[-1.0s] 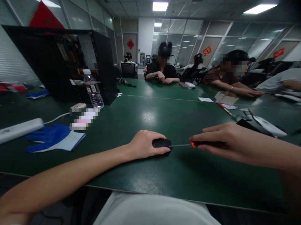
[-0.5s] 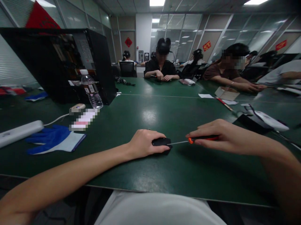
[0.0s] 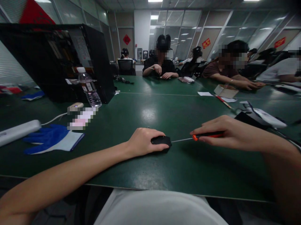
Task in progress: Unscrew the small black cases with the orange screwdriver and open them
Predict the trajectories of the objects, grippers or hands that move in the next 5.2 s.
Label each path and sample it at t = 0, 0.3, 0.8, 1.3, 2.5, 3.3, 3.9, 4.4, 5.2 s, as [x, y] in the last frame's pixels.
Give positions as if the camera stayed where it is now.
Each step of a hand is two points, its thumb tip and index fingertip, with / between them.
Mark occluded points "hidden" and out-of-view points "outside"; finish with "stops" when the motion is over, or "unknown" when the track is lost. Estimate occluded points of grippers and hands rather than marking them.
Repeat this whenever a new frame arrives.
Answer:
orange and black screwdriver: [199, 136] [202, 136] [198, 137] [189, 136] [176, 134] [169, 135] [178, 126] [173, 126] [177, 129]
small black case with green circuit board: [160, 142] [160, 142] [160, 143] [159, 142] [157, 141] [158, 142] [157, 144] [157, 144] [154, 144]
flat black case lid: [160, 139] [160, 140] [160, 141] [159, 140] [157, 138] [158, 139] [157, 126] [146, 120] [150, 129]
left hand: [168, 148]/[165, 138] [168, 148]/[166, 138] [167, 149]/[166, 139] [166, 148]/[165, 138] [156, 148]/[160, 136] [159, 147]/[161, 135] [157, 127]/[158, 131] [144, 115]/[150, 118] [152, 123]/[151, 122]
right hand: [200, 142]/[189, 139] [203, 141]/[192, 138] [195, 141]/[190, 140] [184, 141]/[186, 141] [173, 138]/[173, 135] [170, 139]/[162, 135] [177, 130]/[173, 127] [172, 137]/[165, 128] [158, 152]/[147, 137]

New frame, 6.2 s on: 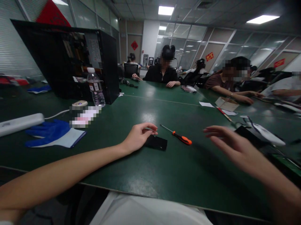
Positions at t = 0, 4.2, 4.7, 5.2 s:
small black case: [249, 136] [249, 136] [245, 136] [235, 128]
left hand: [154, 131]/[157, 130] [160, 153]/[166, 157] stops

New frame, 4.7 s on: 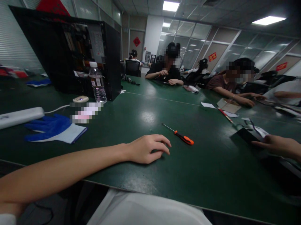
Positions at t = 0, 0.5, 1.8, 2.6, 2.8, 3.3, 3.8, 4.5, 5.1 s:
orange and black screwdriver: [180, 135] [180, 135] [184, 129] [188, 117] [182, 119] [180, 119] [181, 117] [181, 118] [178, 120]
small black case: [251, 138] [244, 130] [162, 147] stops
left hand: [163, 152]/[168, 157] [163, 151]/[169, 156] [164, 149]/[170, 141] [164, 149]/[169, 140] stops
right hand: [253, 137]/[267, 144] [245, 131]/[256, 133] [186, 129]/[185, 126] [181, 114]/[186, 115] [176, 117]/[181, 117] [175, 115]/[179, 115] [174, 117]/[178, 114] [175, 115]/[178, 114] [174, 119]/[170, 120]

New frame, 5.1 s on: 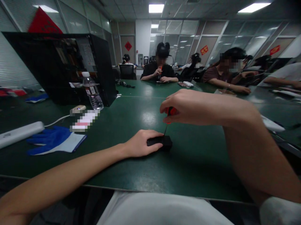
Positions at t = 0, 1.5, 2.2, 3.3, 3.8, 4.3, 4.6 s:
orange and black screwdriver: [169, 116] [166, 126] [163, 124] [160, 130] [161, 124] stops
left hand: [162, 145]/[166, 136] [158, 142]/[166, 135] [159, 142]/[166, 136] [161, 140]/[165, 136] [157, 139]/[165, 136] [160, 147]/[163, 146] [159, 150]/[166, 144]
right hand: [166, 116]/[163, 117] [168, 125]/[166, 131] [166, 123]/[162, 128] [161, 129]/[157, 138] [159, 122]/[156, 125] [163, 131]/[159, 137] [161, 128]/[159, 132]

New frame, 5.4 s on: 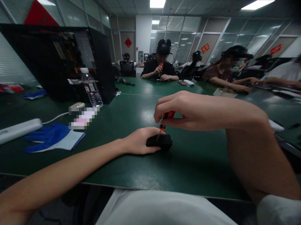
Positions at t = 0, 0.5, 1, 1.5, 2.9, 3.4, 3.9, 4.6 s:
orange and black screwdriver: [164, 123] [163, 119] [164, 121] [171, 130] [194, 129] [193, 130] stops
left hand: [159, 149]/[166, 135] [159, 138]/[167, 140] [163, 141]/[167, 134] [164, 148]/[161, 140] [166, 149]/[166, 138] stops
right hand: [164, 122]/[161, 127] [163, 118]/[159, 123] [167, 122]/[158, 125] [166, 123]/[180, 126] [192, 120]/[203, 129] [191, 121]/[202, 130] [192, 121]/[204, 130] [188, 129]/[201, 131]

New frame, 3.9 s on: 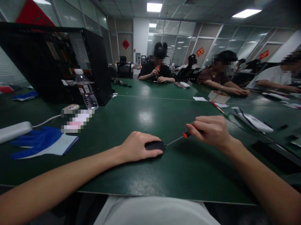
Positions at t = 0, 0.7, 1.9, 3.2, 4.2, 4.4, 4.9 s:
orange and black screwdriver: [189, 134] [188, 136] [185, 133] [191, 148] [174, 146] [174, 143] [176, 140]
left hand: [161, 153]/[162, 143] [161, 154]/[162, 143] [161, 155]/[159, 143] [162, 156]/[159, 143] [161, 153]/[160, 141] [150, 154]/[155, 143] [155, 154]/[158, 141]
right hand: [186, 125]/[198, 134] [182, 134]/[195, 135] [179, 125]/[190, 131] [189, 155]/[197, 151] [170, 150]/[175, 149] [172, 146]/[173, 142] [174, 143]/[176, 139]

